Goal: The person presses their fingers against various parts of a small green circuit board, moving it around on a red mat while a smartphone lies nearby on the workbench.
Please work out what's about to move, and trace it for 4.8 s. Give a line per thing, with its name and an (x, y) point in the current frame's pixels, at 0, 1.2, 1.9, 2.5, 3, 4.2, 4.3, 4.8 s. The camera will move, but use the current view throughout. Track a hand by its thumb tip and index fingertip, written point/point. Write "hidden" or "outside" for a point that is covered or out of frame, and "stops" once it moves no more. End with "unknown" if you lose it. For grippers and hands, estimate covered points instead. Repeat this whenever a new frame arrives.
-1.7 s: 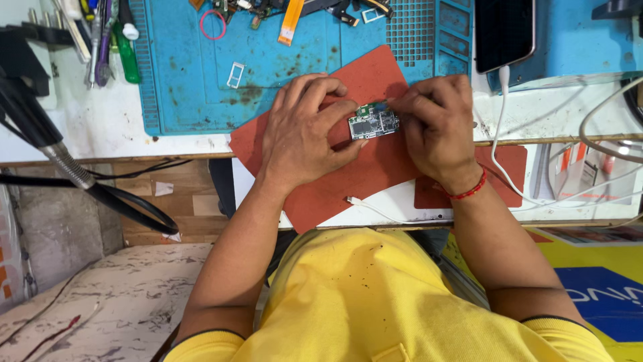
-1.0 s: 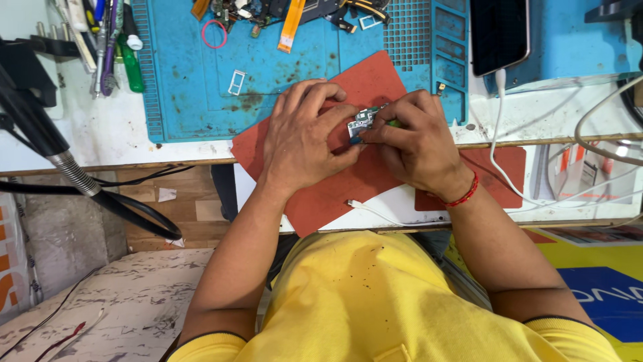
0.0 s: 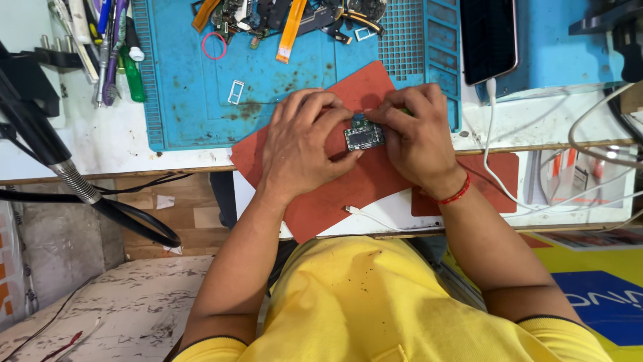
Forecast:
small green brush with blue bristles: (366, 118) hidden (384, 134) hidden hidden hidden (370, 113) (378, 115)
right hand: (387, 125)/(368, 118) (405, 133)/(383, 125) (381, 146)/(362, 139) (398, 133)/(379, 128) (394, 136)/(374, 130) (391, 131)/(374, 126) (394, 121)/(375, 113) (402, 132)/(383, 130)

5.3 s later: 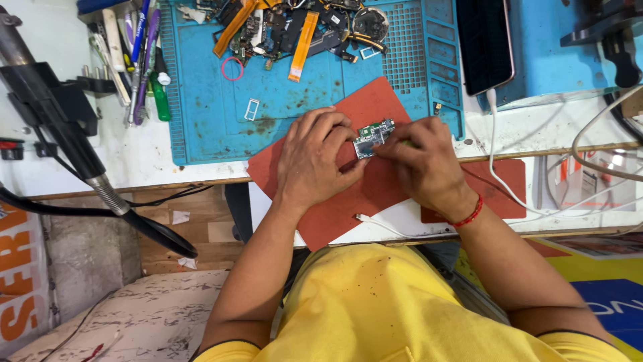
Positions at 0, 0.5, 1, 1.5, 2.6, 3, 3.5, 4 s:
small green brush with blue bristles: (387, 130) (395, 133) (401, 140) (407, 146) (396, 148) (419, 128) (420, 143) (409, 145)
right hand: (402, 154)/(378, 148) (387, 145)/(370, 139) (411, 148)/(386, 141) (406, 155)/(382, 146) (398, 159)/(373, 152) (414, 143)/(392, 137) (422, 156)/(398, 151) (407, 153)/(383, 145)

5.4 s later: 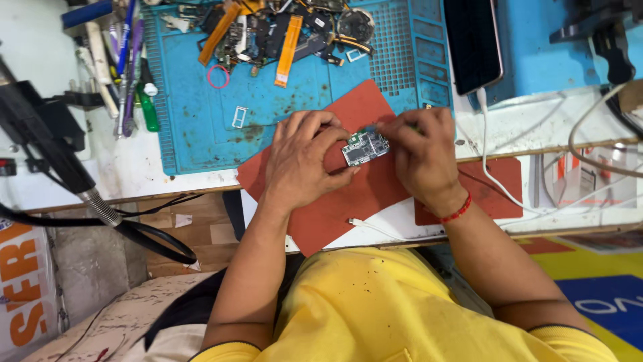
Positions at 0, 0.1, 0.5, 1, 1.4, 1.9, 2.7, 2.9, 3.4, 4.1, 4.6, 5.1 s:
small green brush with blue bristles: (408, 129) (382, 151) (404, 135) (412, 131) (383, 152) (387, 150) (379, 149) (378, 149) (372, 131) hidden hidden hidden
right hand: (399, 140)/(377, 130) (385, 160)/(360, 153) (389, 143)/(369, 134) (398, 144)/(381, 136) (383, 160)/(360, 153) (379, 162)/(363, 157) (388, 150)/(368, 148) (380, 165)/(362, 160) (395, 137)/(375, 131) (395, 135)/(369, 130) (389, 135)/(373, 135) (386, 143)/(373, 140)

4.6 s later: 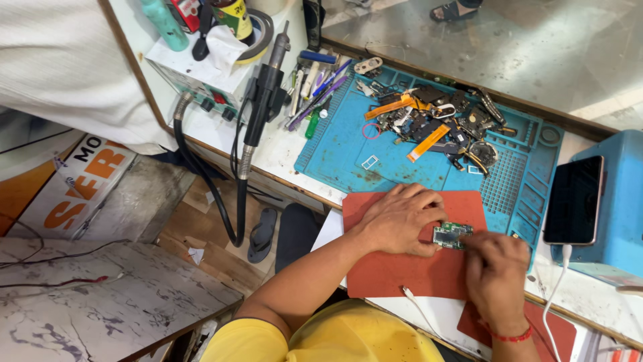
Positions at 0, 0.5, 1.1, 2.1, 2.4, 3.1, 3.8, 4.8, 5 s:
small green brush with blue bristles: hidden hidden hidden (479, 253) (476, 249) hidden hidden (471, 243) (464, 237)
left hand: (432, 251)/(441, 221) (438, 255)/(446, 224) (433, 253)/(441, 223) (435, 252)/(448, 225) (432, 257)/(449, 224) (440, 255)/(447, 228) (441, 257)/(454, 229) (414, 205)/(431, 174) (334, 144)/(376, 134)
right hand: (477, 249)/(466, 241) (473, 253)/(466, 244) (467, 252)/(459, 242) (468, 264)/(457, 248) (464, 254)/(455, 241) (472, 264)/(464, 251) (481, 257)/(467, 243) (482, 254)/(478, 244) (475, 247)/(470, 237)

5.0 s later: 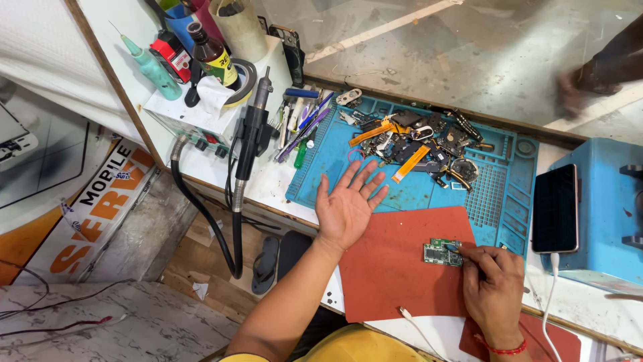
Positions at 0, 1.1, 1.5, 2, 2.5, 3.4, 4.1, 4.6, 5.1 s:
small green brush with blue bristles: (456, 249) (457, 243) (459, 246) (463, 246) (472, 266) (479, 265) hidden hidden hidden
left hand: (321, 170)/(361, 157) (298, 176)/(347, 153) (299, 176)/(350, 154) (440, 275)/(441, 238) (437, 265)/(437, 239) (432, 267)/(433, 241) (427, 268)/(429, 246) (427, 265)/(429, 242) (423, 268)/(426, 246)
right hand: (467, 258)/(462, 249) (470, 255)/(466, 245) (469, 255)/(466, 248) (476, 259)/(469, 249) (463, 274)/(453, 261) (467, 269)/(451, 255) (474, 265)/(461, 250) (465, 265)/(451, 251) (474, 275)/(457, 258)

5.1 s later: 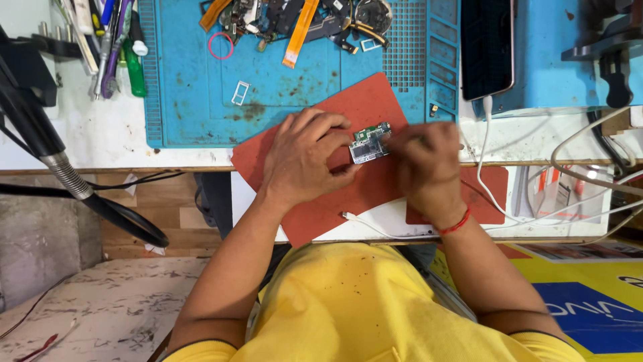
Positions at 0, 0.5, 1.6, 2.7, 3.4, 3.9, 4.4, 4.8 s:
small green brush with blue bristles: hidden (386, 155) hidden (414, 150) (414, 135) (406, 143) (398, 151) (382, 152)
right hand: (408, 155)/(386, 144) (384, 162)/(363, 156) (393, 159)/(375, 148) (402, 157)/(382, 147) (399, 157)/(377, 147) (401, 147)/(380, 138) (396, 156)/(374, 148) (383, 163)/(361, 157)

